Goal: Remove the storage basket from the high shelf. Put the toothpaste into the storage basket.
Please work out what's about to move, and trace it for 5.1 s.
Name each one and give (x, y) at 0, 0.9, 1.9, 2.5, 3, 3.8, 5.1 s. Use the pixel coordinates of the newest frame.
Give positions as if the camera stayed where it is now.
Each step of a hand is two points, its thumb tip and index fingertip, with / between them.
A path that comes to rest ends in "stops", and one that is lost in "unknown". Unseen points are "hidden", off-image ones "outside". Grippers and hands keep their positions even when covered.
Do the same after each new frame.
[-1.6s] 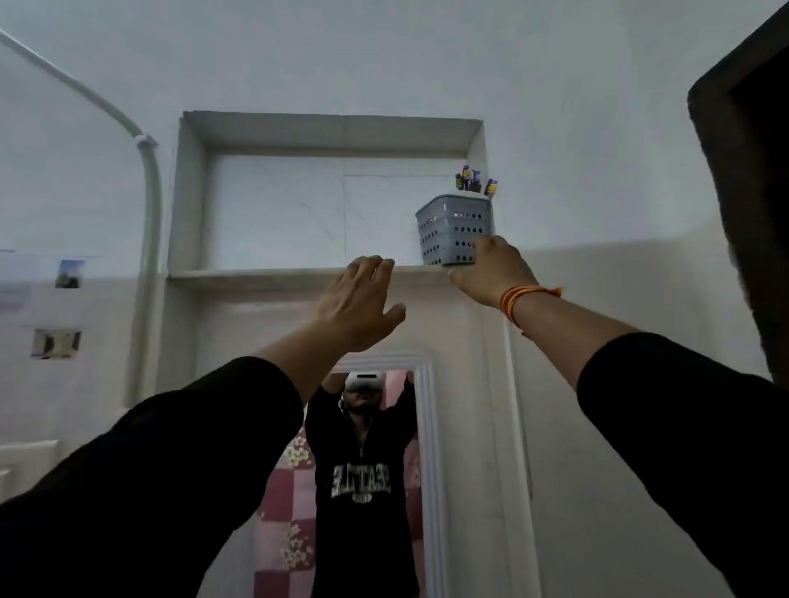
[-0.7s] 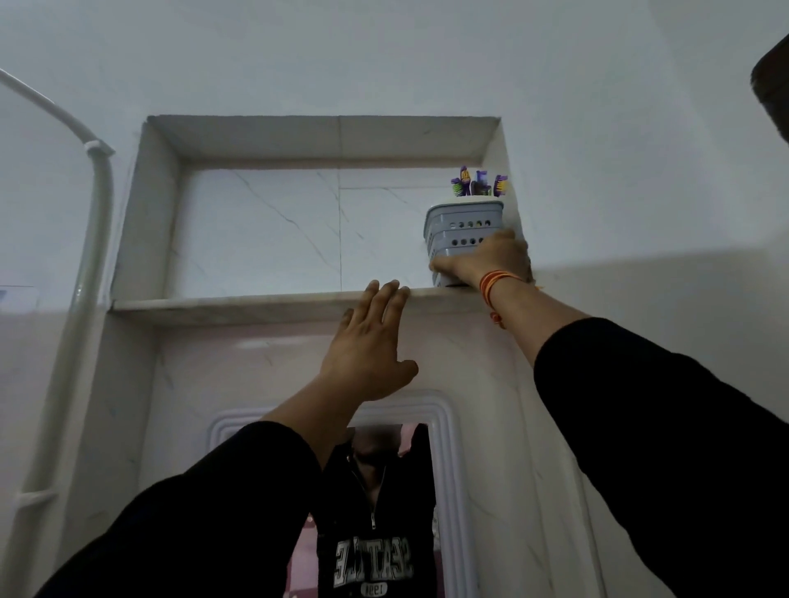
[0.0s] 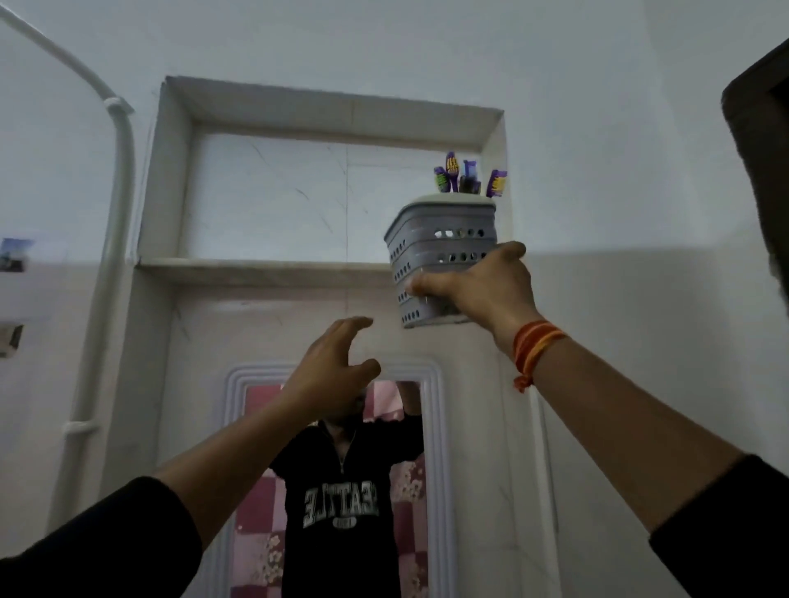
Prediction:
gray perforated storage basket: (441, 261) outside outside outside outside outside outside
left hand: (375, 362)/(372, 316) outside outside outside outside outside outside
right hand: (410, 279)/(483, 251) outside outside outside outside outside outside

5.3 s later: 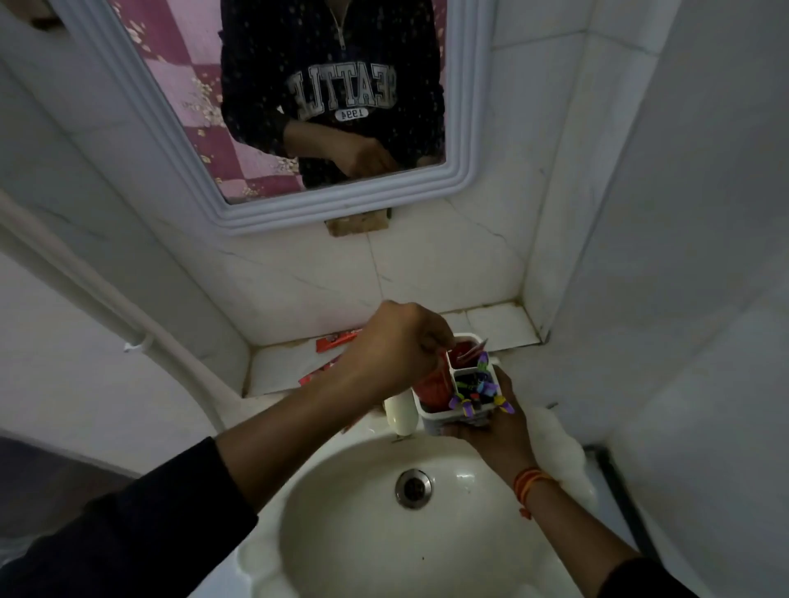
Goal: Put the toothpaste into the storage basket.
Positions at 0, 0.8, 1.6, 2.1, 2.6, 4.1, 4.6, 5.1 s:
small red and white toothpaste tube: (349, 417) (350, 418) (354, 320) (419, 362) hidden hidden hidden hidden
small red toothpaste tube: (319, 372) (319, 372) (319, 372) (319, 372) (336, 358) (439, 361) (439, 361) hidden
small red toothpaste tube: (339, 339) (339, 339) (339, 339) (339, 339) (339, 339) (362, 336) (407, 303) (428, 363)
left hand: (425, 356)/(451, 340) (348, 418)/(345, 402) (340, 298)/(343, 287) (421, 341)/(422, 334) (330, 380)/(324, 369) (341, 356)/(343, 338) (416, 293)/(401, 289) (440, 307)/(404, 338)

